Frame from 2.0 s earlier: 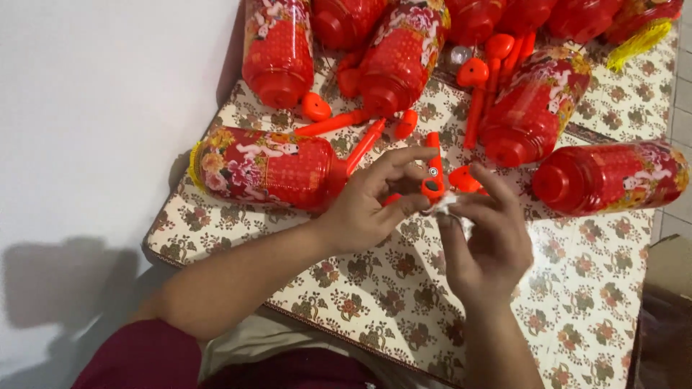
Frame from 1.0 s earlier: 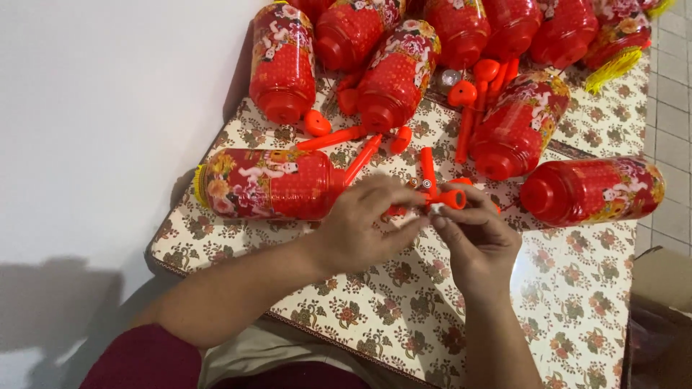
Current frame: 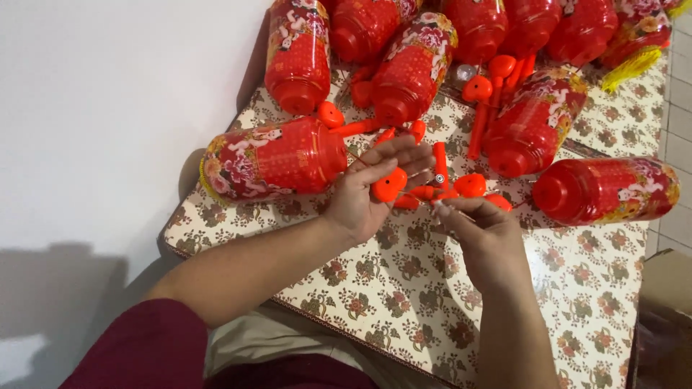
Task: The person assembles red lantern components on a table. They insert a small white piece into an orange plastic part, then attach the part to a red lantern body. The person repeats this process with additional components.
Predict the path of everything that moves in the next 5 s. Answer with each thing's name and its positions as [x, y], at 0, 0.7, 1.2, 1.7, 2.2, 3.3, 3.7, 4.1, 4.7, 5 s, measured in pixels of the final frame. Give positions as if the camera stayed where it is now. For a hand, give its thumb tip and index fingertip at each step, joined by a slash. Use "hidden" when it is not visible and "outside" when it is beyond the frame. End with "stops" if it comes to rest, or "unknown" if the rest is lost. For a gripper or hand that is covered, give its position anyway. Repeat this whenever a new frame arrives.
red floral lantern: [276, 160] [292, 165] [294, 165] [289, 161] [286, 153] [289, 160] [293, 164] [289, 176] [279, 181] [276, 185]
orange heart-shaped plastic part: [389, 185] [401, 205] [403, 206] [390, 208] [388, 204] [396, 204] [396, 201] [400, 207] [394, 208] [392, 211]
small white wad: [439, 211] [405, 204] [395, 210] [403, 205] [400, 209] [399, 210] [392, 219] [398, 223] [404, 210] [405, 209]
left hand: [397, 162]/[414, 136] [377, 166]/[430, 155] [376, 173]/[438, 165] [367, 160]/[427, 153] [362, 151]/[424, 154] [388, 163]/[432, 156] [373, 156]/[418, 143] [389, 169]/[428, 168] [386, 169]/[438, 169] [382, 168]/[440, 168]
right hand: [439, 211]/[447, 204] [407, 216]/[410, 205] [397, 216]/[401, 206] [408, 210]/[409, 202] [406, 216]/[405, 209] [405, 216]/[407, 205] [395, 225]/[394, 208] [402, 225]/[396, 217] [415, 215]/[414, 201] [414, 216]/[414, 203]

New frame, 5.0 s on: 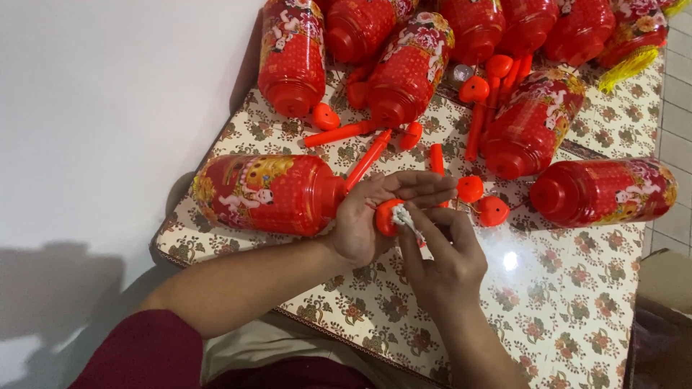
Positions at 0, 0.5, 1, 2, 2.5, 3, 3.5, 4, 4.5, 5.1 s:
red floral lantern: [268, 194] [277, 195] [279, 199] [270, 185] [268, 189] [284, 199] [270, 186] [270, 175] [276, 175] [281, 175]
orange heart-shaped plastic part: [388, 217] [395, 219] [391, 230] [388, 214] [390, 213] [390, 235] [388, 216] [387, 214] [388, 218] [388, 225]
small white wad: [401, 215] [387, 224] [388, 225] [392, 225] [391, 228] [399, 220] [393, 222] [390, 225] [410, 218] hidden
left hand: [378, 174]/[437, 173] [386, 183]/[445, 175] [395, 196]/[448, 178] [374, 166]/[437, 165] [382, 158]/[440, 165] [387, 187]/[454, 185] [357, 156]/[436, 162] [374, 154]/[434, 161] [395, 165]/[432, 158] [394, 168]/[446, 167]
right hand: [411, 222]/[411, 209] [400, 223]/[397, 214] [415, 214]/[416, 207] [390, 235]/[392, 223] [388, 237]/[390, 227] [405, 227]/[410, 218] [397, 230]/[393, 219] [391, 233]/[393, 223] [412, 224]/[414, 213] [422, 224]/[411, 212]

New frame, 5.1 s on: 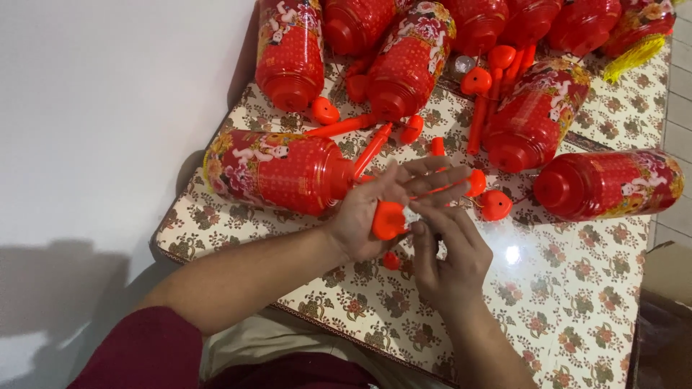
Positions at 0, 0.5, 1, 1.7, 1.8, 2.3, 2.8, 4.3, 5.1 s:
red floral lantern: [278, 170] [300, 169] [281, 156] [274, 170] [277, 171] [292, 177] [277, 158] [273, 174] [279, 184]
orange heart-shaped plastic part: [388, 219] [385, 219] [382, 220] [383, 213] [390, 215] [391, 207] [391, 200] [394, 203] [393, 220]
small white wad: hidden hidden [386, 219] [386, 216] [397, 217] [397, 215] [398, 214] [394, 215] [410, 203]
left hand: [394, 162]/[446, 160] [392, 170]/[467, 186] [348, 150]/[426, 158] [355, 156]/[425, 174] [362, 159]/[440, 176] [387, 179]/[443, 181] [365, 149]/[425, 156] [389, 173]/[432, 164] [371, 173]/[453, 173]
right hand: [422, 218]/[412, 206] [404, 220]/[396, 209] [396, 219]/[391, 214] [382, 225]/[390, 208] [394, 228]/[400, 205] [393, 218]/[379, 211] [401, 217]/[394, 207] [406, 221]/[396, 216] [414, 211]/[415, 208]

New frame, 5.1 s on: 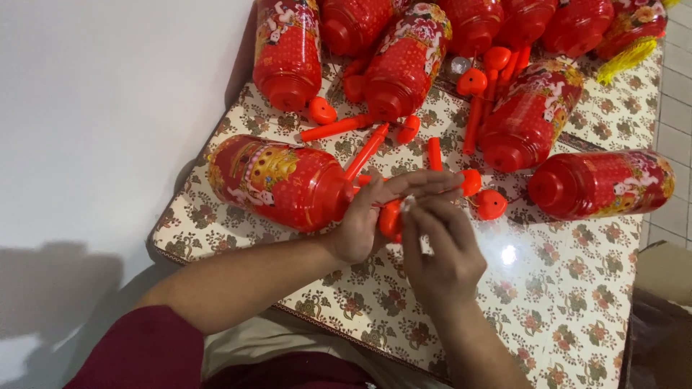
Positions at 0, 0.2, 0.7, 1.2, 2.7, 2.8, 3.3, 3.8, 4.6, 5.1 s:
red floral lantern: [279, 183] [282, 185] [277, 179] [291, 182] [287, 166] [287, 165] [301, 171] [298, 164] [346, 166] [372, 151]
orange heart-shaped plastic part: [390, 219] [393, 217] [390, 212] [414, 206] [401, 198] [403, 200] [404, 220] [397, 212] [456, 205] [480, 202]
small white wad: [408, 203] [392, 216] [402, 200] [429, 197] [406, 211] [410, 210] [414, 203] [434, 207] [469, 215] [491, 210]
left hand: [369, 173]/[449, 173] [373, 175]/[451, 175] [386, 163]/[434, 154] [402, 201]/[449, 172] [385, 160]/[442, 178] [384, 161]/[444, 182] [398, 181]/[446, 184] [383, 170]/[439, 166] [436, 245]/[461, 194] [429, 238]/[444, 220]
right hand: [411, 211]/[412, 208] [397, 220]/[392, 216] [383, 223]/[403, 195] [433, 207]/[438, 191] [411, 217]/[410, 213] [411, 216]/[415, 211] [423, 208]/[416, 203] [390, 219]/[402, 194] [451, 210]/[468, 197] [467, 206]/[491, 197]

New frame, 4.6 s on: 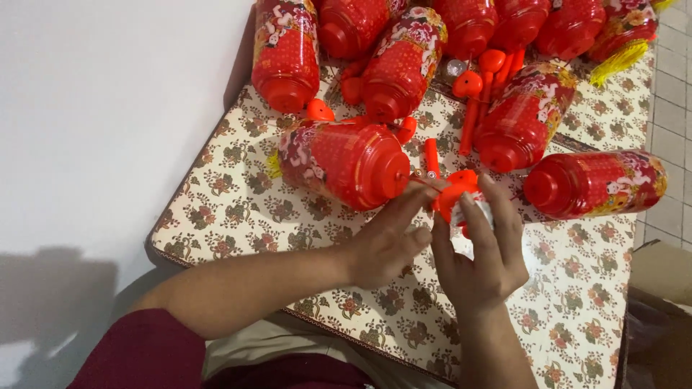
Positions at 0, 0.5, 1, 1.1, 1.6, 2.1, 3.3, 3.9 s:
red floral lantern: [343, 163] [368, 148] [379, 160] [376, 157] [373, 154] [381, 193] [437, 190] [442, 187]
orange heart-shaped plastic part: [452, 201] [475, 197] [478, 195] [480, 195] [458, 181] [465, 179] [515, 161] [522, 181]
small white wad: [465, 211] [486, 205] [489, 203] [490, 201] [477, 190] hidden [497, 208] [484, 229]
left hand: [432, 240]/[457, 190] [425, 233]/[440, 216] [398, 221]/[414, 108] [378, 227]/[398, 99] [354, 212]/[381, 104] [369, 246]/[400, 132] [412, 253]/[434, 148] [437, 237]/[440, 176]
right hand: [447, 206]/[464, 193] [462, 202]/[486, 192] [471, 200]/[496, 190] [472, 199]/[500, 188] [454, 192]/[468, 166] [483, 188]/[481, 164] [500, 210]/[505, 207] [486, 233]/[488, 236]

